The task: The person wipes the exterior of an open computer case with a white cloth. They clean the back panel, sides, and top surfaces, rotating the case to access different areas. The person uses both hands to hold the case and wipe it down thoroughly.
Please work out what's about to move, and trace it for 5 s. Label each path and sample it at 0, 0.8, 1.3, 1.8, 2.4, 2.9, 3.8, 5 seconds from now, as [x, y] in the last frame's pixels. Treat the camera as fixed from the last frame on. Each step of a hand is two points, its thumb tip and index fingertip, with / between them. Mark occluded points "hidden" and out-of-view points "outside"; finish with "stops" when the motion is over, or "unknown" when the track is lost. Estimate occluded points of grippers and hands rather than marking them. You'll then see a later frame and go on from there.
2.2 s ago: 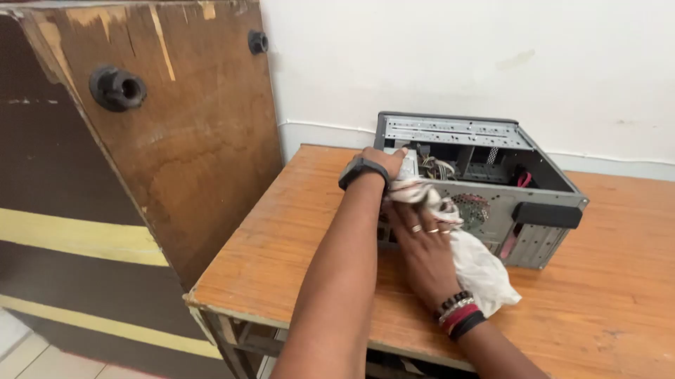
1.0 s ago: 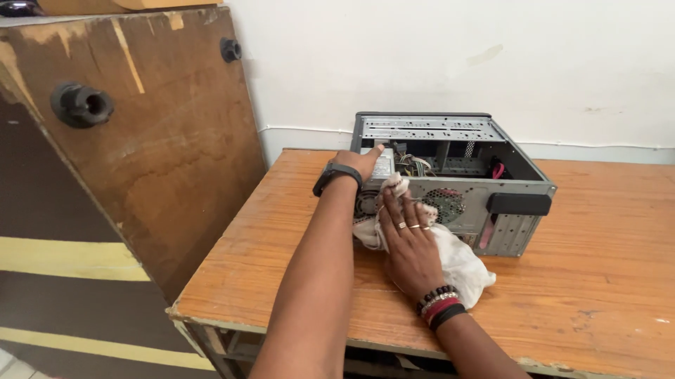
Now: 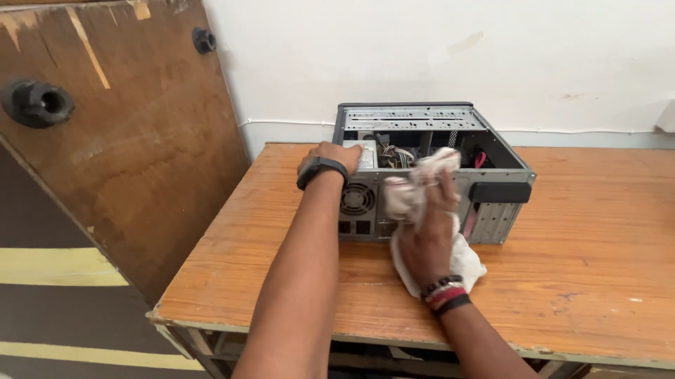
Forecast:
white cleaning cloth: [432, 219] [528, 295] [492, 301] [438, 238] [409, 238] [459, 236] [507, 241] [364, 297]
right hand: [416, 217]/[429, 175] [515, 312]/[570, 266] [505, 306]/[525, 270] [407, 264]/[427, 222] [390, 254]/[414, 225] [449, 254]/[478, 229] [479, 254]/[511, 231] [357, 327]/[355, 285]

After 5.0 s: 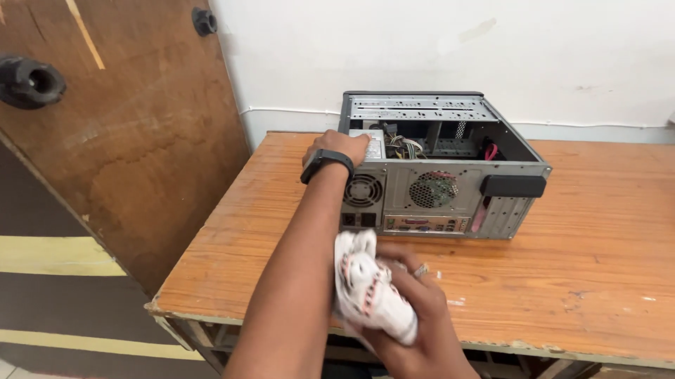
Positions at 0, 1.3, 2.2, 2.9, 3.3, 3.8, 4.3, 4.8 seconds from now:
white cleaning cloth: [369, 288] [369, 213] [361, 225] [364, 206] [362, 224] [360, 223] [362, 221] [366, 210]
left hand: [370, 137]/[342, 147] [373, 137]/[329, 134] [360, 124]/[332, 106] [364, 132]/[340, 137] stops
right hand: [362, 319]/[360, 276] [370, 243]/[359, 192] [352, 263]/[336, 224] [356, 249]/[345, 211] [344, 258]/[342, 231] [343, 259]/[341, 226] [349, 260]/[337, 222] [355, 246]/[343, 203]

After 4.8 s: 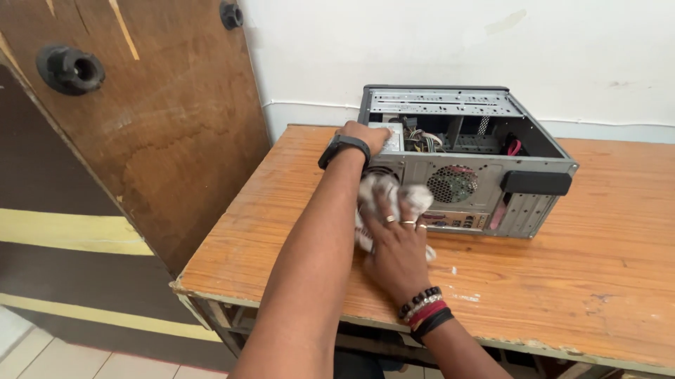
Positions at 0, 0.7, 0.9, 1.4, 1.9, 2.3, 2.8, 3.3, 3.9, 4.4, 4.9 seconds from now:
white cleaning cloth: [388, 207] [386, 225] [394, 202] [385, 217] [399, 196] [466, 190] [397, 194] [428, 186] [428, 187] [407, 197] [420, 157]
right hand: [376, 243]/[365, 200] [370, 259]/[362, 221] [378, 249]/[376, 203] [368, 257]/[359, 223] [392, 233]/[394, 190] [434, 205]/[485, 191] [394, 242]/[379, 189] [402, 215]/[422, 168] [406, 211]/[448, 176] [403, 241]/[380, 195] [403, 188]/[423, 152]

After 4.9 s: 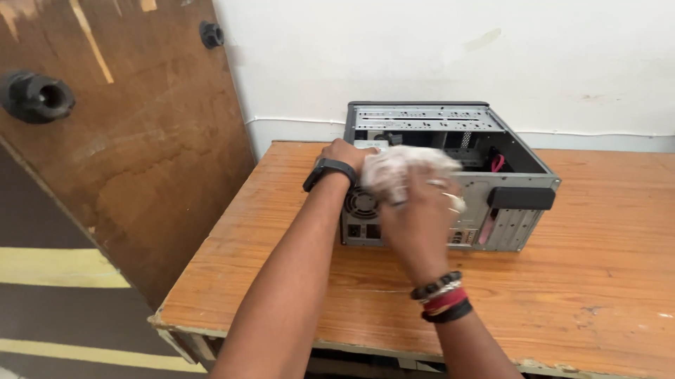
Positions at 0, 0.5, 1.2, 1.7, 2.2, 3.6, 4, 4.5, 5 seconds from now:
white cleaning cloth: [403, 173] [496, 176] [510, 198] [510, 198] [545, 200] [499, 234] [490, 244] [487, 252] [504, 240]
right hand: [387, 203]/[405, 168] [488, 206]/[496, 172] [503, 222]/[507, 196] [503, 223]/[514, 189] [520, 221]/[537, 189] [487, 262]/[495, 227] [478, 274]/[487, 233] [474, 278]/[477, 240] [488, 270]/[499, 239]

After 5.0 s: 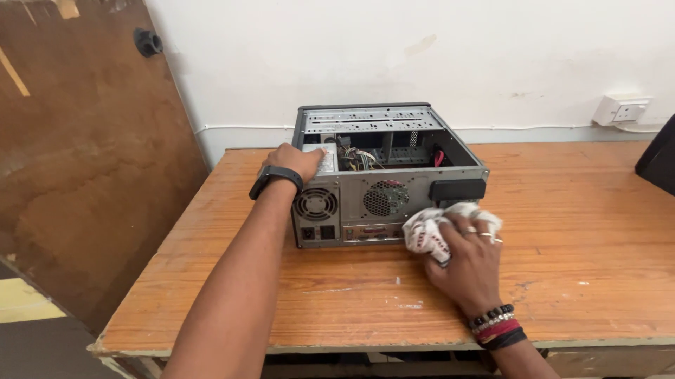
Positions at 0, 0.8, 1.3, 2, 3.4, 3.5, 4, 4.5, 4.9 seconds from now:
white cleaning cloth: [443, 228] [442, 241] [454, 227] [452, 239] [363, 229] [360, 218] [377, 211] [379, 210] [384, 208]
right hand: [430, 258]/[438, 228] [429, 260]/[436, 237] [438, 250]/[457, 214] [428, 256]/[443, 237] [360, 272]/[384, 210] [358, 260]/[367, 211] [386, 236]/[409, 201] [384, 234]/[404, 209] [394, 228]/[431, 230]

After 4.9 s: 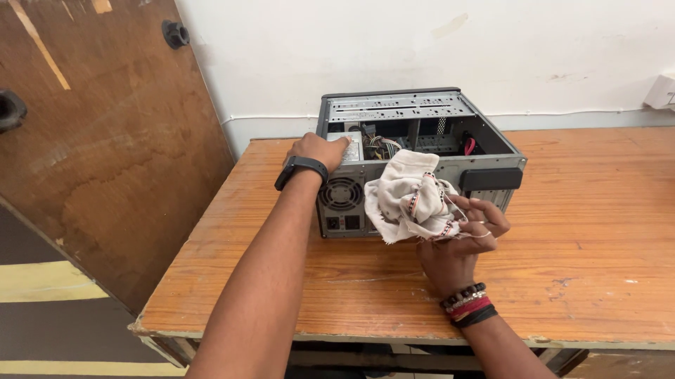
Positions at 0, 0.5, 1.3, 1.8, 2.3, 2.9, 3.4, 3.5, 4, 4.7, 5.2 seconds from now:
white cleaning cloth: [411, 198] [420, 191] [431, 194] [424, 188] [387, 213] [399, 204] [421, 194] [399, 203] [466, 185] [376, 166] [390, 167]
left hand: [349, 141]/[321, 150] [350, 140]/[322, 151] [350, 141]/[320, 151] [349, 141]/[321, 151] [351, 142]/[321, 151] [350, 146]/[312, 142] [351, 144]/[314, 142] [352, 144]/[314, 142] [351, 146]/[313, 145] [345, 130]/[307, 143] [347, 140]/[314, 150]
right hand: [421, 218]/[462, 220] [444, 222]/[434, 204] [434, 209]/[462, 198] [412, 212]/[432, 185] [392, 237]/[379, 202] [397, 237]/[402, 191] [424, 228]/[431, 186] [409, 232]/[409, 192] [448, 213]/[472, 174] [329, 193]/[360, 148] [366, 192]/[383, 148]

